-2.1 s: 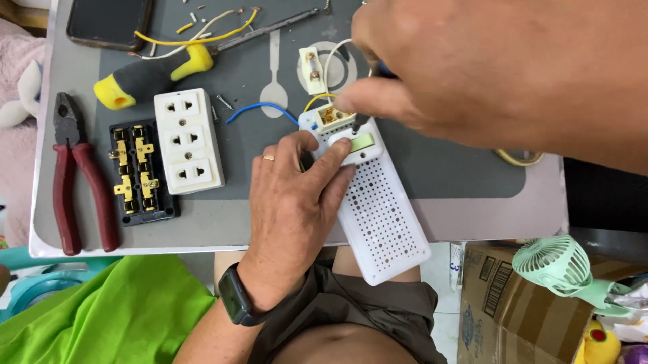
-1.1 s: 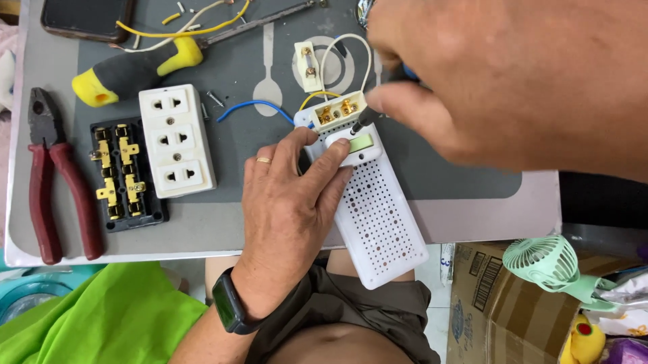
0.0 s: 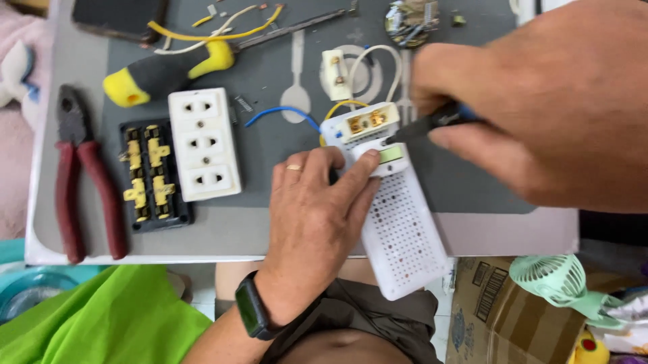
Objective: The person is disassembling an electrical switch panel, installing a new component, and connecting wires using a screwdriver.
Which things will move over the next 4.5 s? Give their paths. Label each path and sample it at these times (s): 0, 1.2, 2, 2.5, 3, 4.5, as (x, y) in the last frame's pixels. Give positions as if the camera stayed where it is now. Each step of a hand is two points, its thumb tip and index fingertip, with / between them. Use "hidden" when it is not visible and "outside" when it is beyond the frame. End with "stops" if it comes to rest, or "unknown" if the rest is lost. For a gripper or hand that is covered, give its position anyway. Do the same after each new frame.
black precision screwdriver with blue cap: (430, 121) (475, 114) (450, 119) hidden hidden hidden
white perforated switch panel: (387, 202) (387, 202) (387, 202) (387, 202) (387, 202) (419, 149)
cream fuse cover: (336, 74) (336, 74) (331, 88) (399, 74) (385, 113) (407, 66)
left hand: (376, 181)/(374, 151) (371, 179)/(372, 152) (340, 71)/(327, 67) (396, 75)/(407, 51) (385, 134)/(393, 112) (179, 220)/(132, 180)
right hand: (436, 140)/(447, 104) (510, 132)/(499, 116) (491, 154)/(489, 143) (466, 67)/(412, 78) (403, 102)/(391, 106) (412, 203)/(425, 172)

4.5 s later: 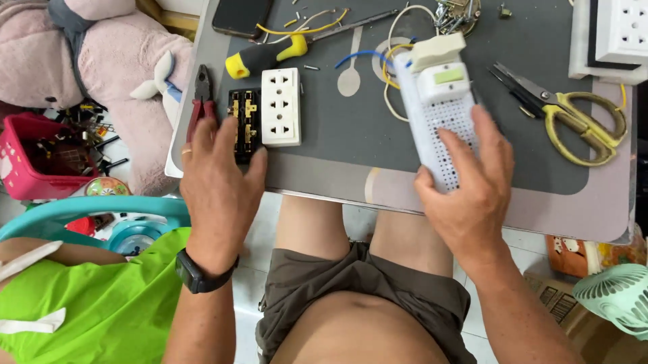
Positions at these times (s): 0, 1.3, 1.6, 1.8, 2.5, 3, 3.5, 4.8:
white perforated switch panel: (443, 119) (459, 125) stops
cream fuse cover: (437, 51) (456, 50) stops
black socket base with brass contacts: (243, 119) (381, 130) (381, 130) (381, 130) (381, 130) (381, 130) (381, 130) (369, 138)
short yellow wire: (302, 31) (332, 21) outside outside (368, 201) (401, 191) (372, 198) (332, 175)
left hand: (257, 154)/(234, 121) (313, 25)/(306, 37) (324, 11)/(322, 17) (364, 13)/(365, 30) (396, 191)/(370, 219) (389, 203)/(351, 221) (364, 205)/(347, 225) (326, 184)/(334, 187)

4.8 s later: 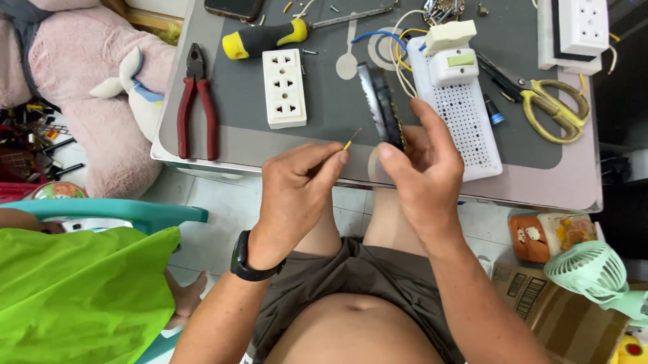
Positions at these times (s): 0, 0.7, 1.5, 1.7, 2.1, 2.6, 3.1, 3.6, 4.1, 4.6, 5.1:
black socket base with brass contacts: (383, 109) (397, 126) (409, 135) (397, 133) (390, 135) (392, 125) stops
short yellow wire: (346, 147) (380, 164) (367, 229) (366, 230) (345, 203) (358, 189) (367, 137) (401, 138) (367, 143) (372, 141) (383, 138)
left hand: (343, 154)/(349, 157) (384, 160)/(394, 170) (389, 176)/(391, 138) (387, 162)/(381, 175) (371, 144)/(382, 143) (380, 128)/(393, 108) (389, 134)/(393, 106) (389, 136)/(389, 138) (390, 137)/(385, 142) (385, 139)/(375, 149) (383, 139)/(375, 147)
right hand: (383, 148)/(413, 102) (434, 156)/(400, 143) (390, 175)/(436, 133) (383, 172)/(423, 135) (402, 145)/(411, 100) (412, 133)/(411, 115) (410, 132)/(407, 138) (419, 136)/(415, 142) (424, 132)/(432, 109) (428, 121)/(422, 125) (429, 124)/(409, 126)

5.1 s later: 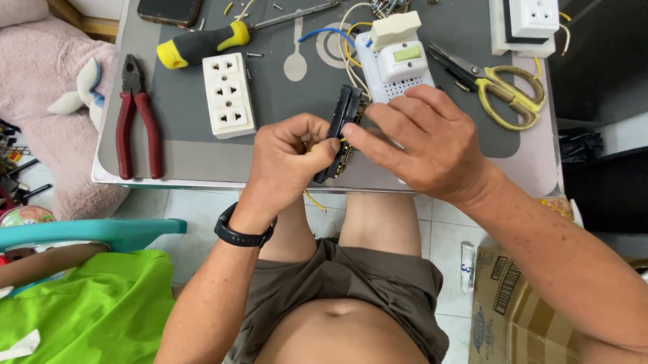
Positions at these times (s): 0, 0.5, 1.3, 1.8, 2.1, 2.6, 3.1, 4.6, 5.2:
black socket base with brass contacts: (340, 129) (350, 133) (346, 135) (352, 139) (353, 133) (353, 131) (351, 133) (320, 130) (318, 136)
short yellow wire: (329, 143) (322, 154) (316, 152) (322, 155) (327, 152) (324, 147) (331, 144) (310, 134) (306, 130)
left hand: (334, 142)/(325, 152) (339, 155)/(324, 163) (337, 153)/(322, 162) (342, 156)/(340, 154) (343, 155)/(337, 159) (338, 147)/(338, 153) (344, 141)/(345, 138) (321, 134)/(319, 106) (318, 135)/(320, 109)
right hand: (370, 127)/(350, 130) (364, 144)/(376, 160) (368, 145)/(369, 151) (377, 149)/(369, 164) (379, 134)/(375, 142) (380, 123)/(376, 134) (381, 124)/(369, 131) (345, 106)/(335, 111) (328, 109)/(323, 116)

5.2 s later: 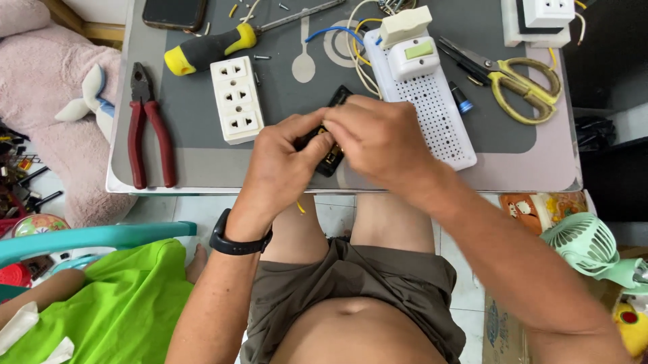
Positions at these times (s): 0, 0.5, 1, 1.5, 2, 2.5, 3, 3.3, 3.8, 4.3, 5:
black precision screwdriver with blue cap: (458, 94) (458, 94) (458, 94) (458, 94) (458, 94) (525, 40) (440, 112) (427, 115) (416, 116) (395, 82) hidden
short yellow wire: (318, 131) (328, 134) (327, 135) (329, 133) (330, 126) (331, 128) (329, 129) (330, 128) (330, 128) (326, 136) (325, 136)
left hand: (330, 136)/(332, 109) (334, 139)/(341, 116) stops
right hand: (340, 110)/(335, 116) (359, 106)/(355, 110) (350, 105)/(373, 117) (372, 101)/(365, 99) (494, 99)/(503, 81) (537, 55)/(553, 43) (475, 111)/(476, 101) (452, 115)/(454, 103) (435, 116)/(438, 105) (389, 78)/(370, 55) (370, 74)/(340, 55)

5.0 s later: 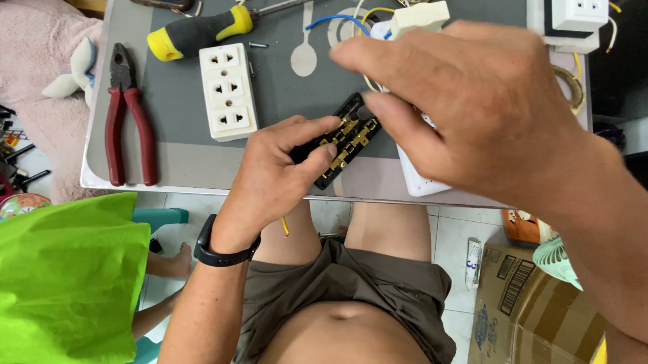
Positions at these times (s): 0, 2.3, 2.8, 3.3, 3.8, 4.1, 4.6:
black socket base with brass contacts: (340, 142) (329, 104) stops
short yellow wire: (326, 141) (290, 147) (290, 147) (290, 147) (290, 147) (290, 147) hidden
short white wire: outside outside outside outside (432, 99) (506, 112) (504, 136)
left hand: (330, 145)/(341, 120) (217, 258)/(208, 279) outside outside outside (293, 136)/(305, 94) (370, 189)/(360, 186)
right hand: (382, 82)/(348, 59) (543, 124)/(532, 110) (568, 135)/(555, 122) (566, 95)/(548, 47) (454, 54)/(406, 46) (513, 84)/(456, 72) (499, 137)/(443, 125)

